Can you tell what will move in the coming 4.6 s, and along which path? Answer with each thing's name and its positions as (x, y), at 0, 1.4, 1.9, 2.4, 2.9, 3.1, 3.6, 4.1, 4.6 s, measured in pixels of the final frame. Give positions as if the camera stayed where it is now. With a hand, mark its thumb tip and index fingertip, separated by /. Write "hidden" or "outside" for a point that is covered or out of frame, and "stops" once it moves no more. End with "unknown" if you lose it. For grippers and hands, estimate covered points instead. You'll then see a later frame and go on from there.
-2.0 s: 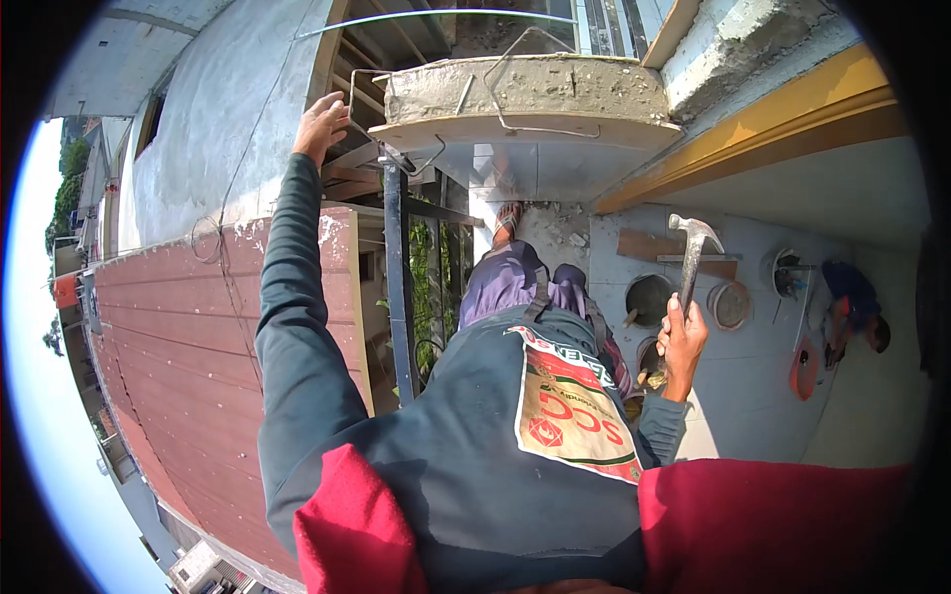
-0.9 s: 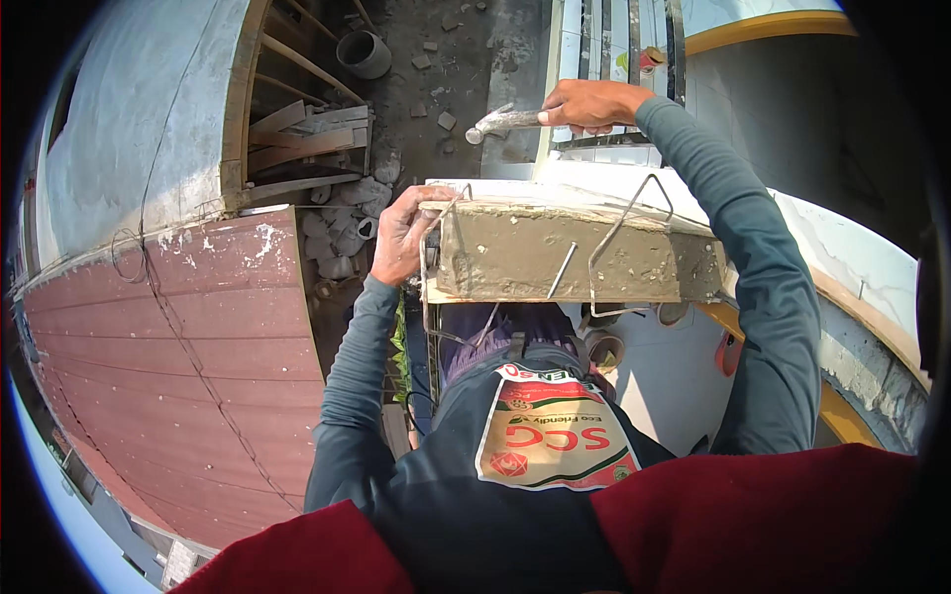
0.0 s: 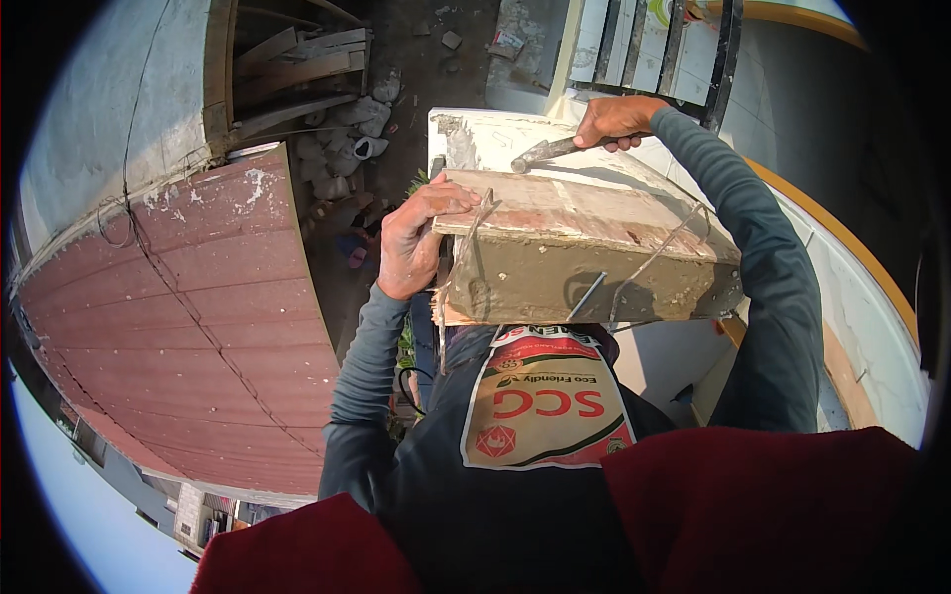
claw hammer: (553, 150) (512, 36) (568, 148) (552, 153) (558, 156) (554, 154) (540, 14) (749, 194) (714, 366)
left hand: (456, 211)/(464, 208) (453, 205)/(469, 188) (461, 209)/(473, 201) (455, 220)/(471, 213) (456, 218)/(470, 213) (451, 217)/(471, 209) (480, 228)/(481, 195) (486, 191)/(469, 171) (421, 197)/(400, 138)
right hand: (578, 144)/(590, 153) (550, 60)/(574, 49) (593, 145)/(610, 153) (581, 147)/(595, 153) (587, 154)/(604, 159) (585, 148)/(601, 154) (572, 41)/(599, 25) (723, 270)/(722, 226) (687, 388)/(694, 369)

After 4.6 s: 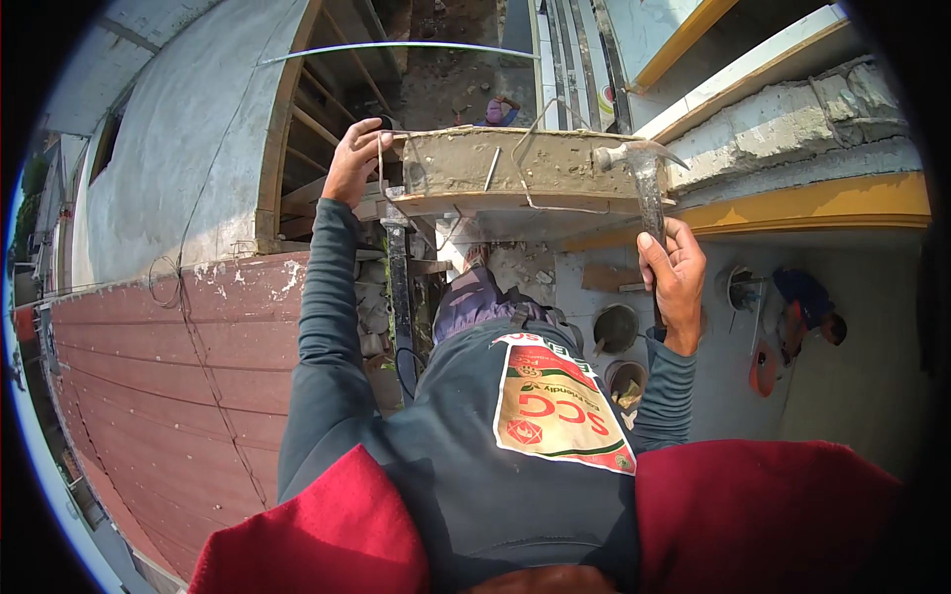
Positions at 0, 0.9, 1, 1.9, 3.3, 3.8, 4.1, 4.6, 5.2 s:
claw hammer: (649, 200) (653, 321) (651, 326) (645, 357) (647, 348) (642, 343) (636, 339) (635, 342) (635, 323)
left hand: (384, 135)/(379, 126) (534, 255)/(546, 222) (549, 283)/(564, 253) (609, 130)/(609, 123) (607, 170)/(618, 164) (527, 130)/(536, 114) (570, 138)/(578, 123) (584, 128)/(580, 125) (478, 158)/(463, 154)
right hand: (641, 235)/(644, 228) (641, 345)/(637, 353) (639, 346)/(635, 356) (631, 372)/(628, 381) (632, 365)/(630, 374) (629, 360)/(627, 370) (623, 356)/(622, 364) (622, 359)/(622, 369) (623, 345)/(624, 354)

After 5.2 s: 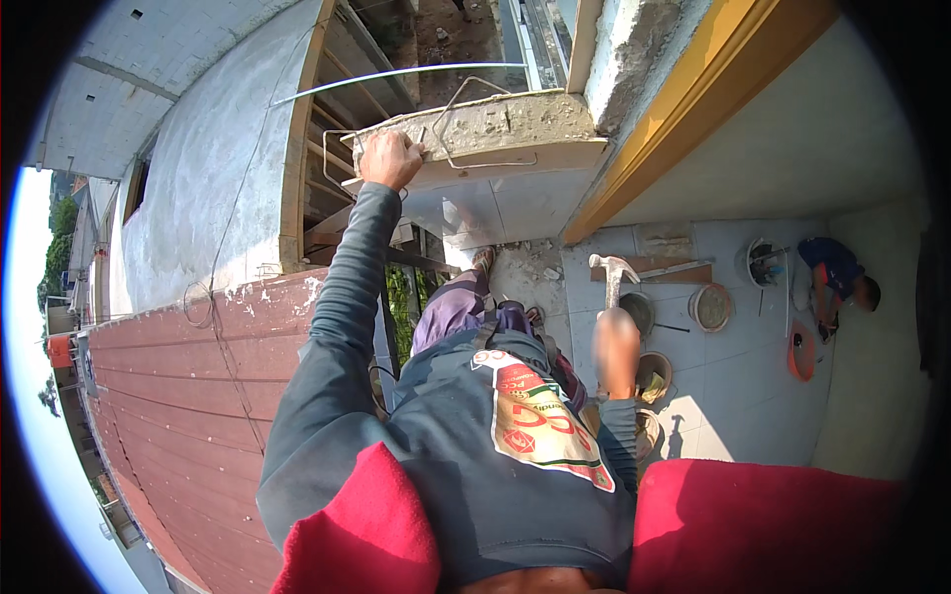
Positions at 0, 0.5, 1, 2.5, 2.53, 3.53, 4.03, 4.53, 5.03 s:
claw hammer: (612, 288) (605, 303) (613, 308) (608, 319) (609, 324) (640, 348) (610, 350) (595, 393) (563, 398)
steel nail: (421, 135) (411, 117) (569, 230) (584, 249) (585, 251) (591, 194) (590, 217) hidden hidden
left hand: (419, 148)/(408, 148) (408, 143)/(401, 134) (557, 245)/(556, 245) (583, 258)/(584, 255) (583, 259)/(585, 256) (588, 200)/(588, 195) (586, 226)/(585, 223) (568, 295)/(573, 292) (531, 316)/(534, 313)
right hand: (601, 312)/(605, 324) (591, 319)/(595, 330) (598, 320)/(599, 331) (599, 341)/(596, 352) (599, 344)/(595, 355) (631, 362)/(624, 374) (600, 364)/(593, 376) (589, 401)/(585, 408) (553, 402)/(556, 407)

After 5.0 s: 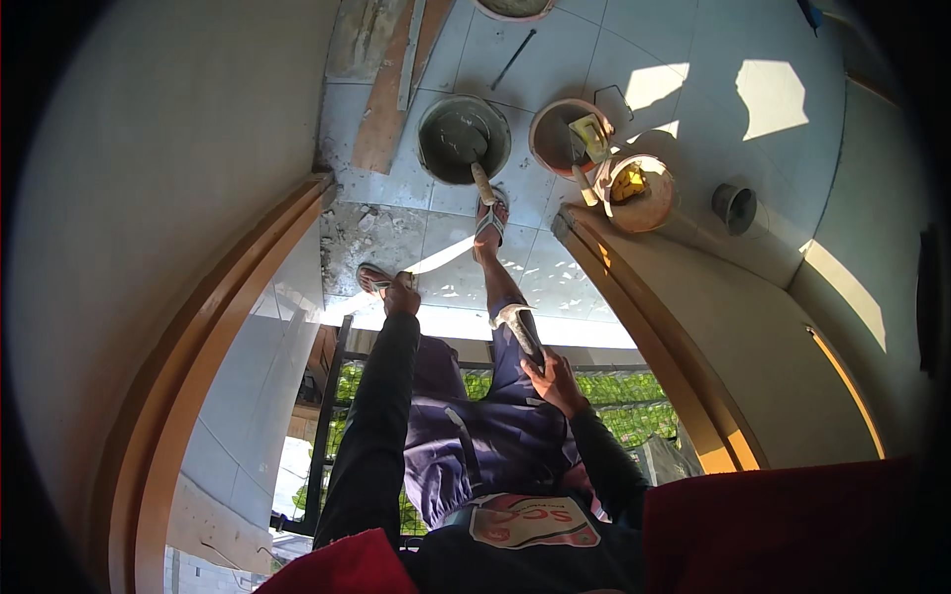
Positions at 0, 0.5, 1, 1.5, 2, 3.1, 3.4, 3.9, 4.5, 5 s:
claw hammer: (525, 339) (520, 346) (541, 342) (501, 305) (451, 383) outside outside outside (313, 576) (305, 520)
long whitish wooden strip: (412, 45) (412, 45) (396, 55) (334, 110) outside hidden hidden hidden hidden hidden
left hand: (408, 290)/(408, 277) (400, 166)/(377, 150) (390, 111)/(378, 106) (359, 275)/(371, 255) (372, 466)/(368, 434) unknown
right hand: (521, 367)/(531, 354) (521, 370)/(533, 360) (534, 360)/(547, 350) (500, 330)/(513, 316) (369, 433)/(409, 366) outside outside outside/(306, 589) (331, 580)/(336, 546) (330, 537)/(338, 499)

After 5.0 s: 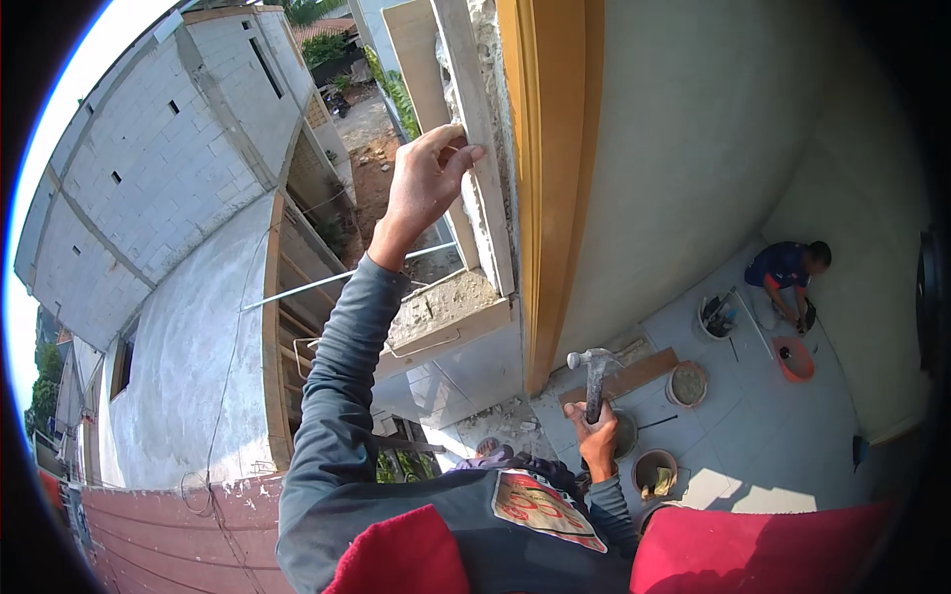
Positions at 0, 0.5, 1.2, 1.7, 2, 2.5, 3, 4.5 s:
claw hammer: (594, 386) (592, 391) (589, 398) (594, 408) (594, 406) (588, 407) (585, 400) (539, 315)
long whitish wooden strip: (480, 153) (476, 145) (478, 155) (480, 181) (482, 187) (489, 194) (496, 191) (493, 139)
left hand: (479, 151)/(470, 136) (472, 146)/(459, 123) (477, 146)/(462, 125) (472, 141)/(458, 116) (468, 145)/(458, 121) (479, 146)/(468, 121) (488, 150)/(477, 126) (496, 153)/(474, 143)
right hand: (568, 406)/(582, 406) (566, 409)/(582, 411) (566, 417)/(581, 425) (571, 428)/(584, 436) (573, 428)/(584, 435) (568, 427)/(581, 434) (565, 423)/(579, 428) (538, 336)/(552, 320)

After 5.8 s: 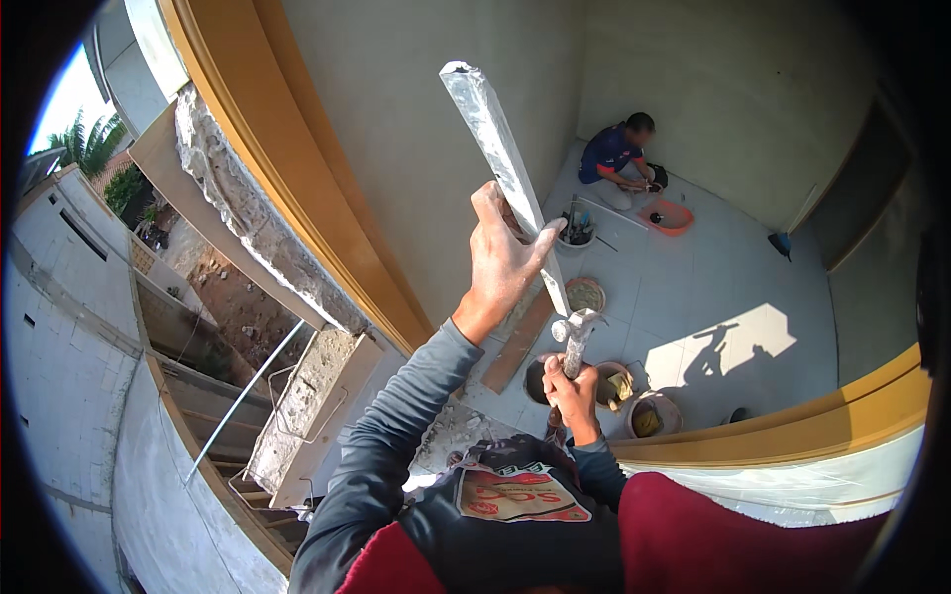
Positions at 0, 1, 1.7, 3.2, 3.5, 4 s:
claw hammer: (574, 349) (610, 208) (487, 146) (227, 171) (200, 188) (236, 333)
long whitish wooden strip: (522, 200) (481, 239) (418, 226) (315, 264) (267, 292) (245, 392)
left hand: (561, 225)/(505, 192) (405, 290)/(432, 281) (372, 320)/(401, 307) (374, 349)/(364, 340) (338, 379)/(342, 354) (301, 454)/(307, 439)
right hand: (551, 355)/(543, 359) (529, 186)/(547, 181) (405, 164)/(446, 148) (241, 200)/(272, 168) (189, 245)/(212, 211) (248, 356)/(265, 347)

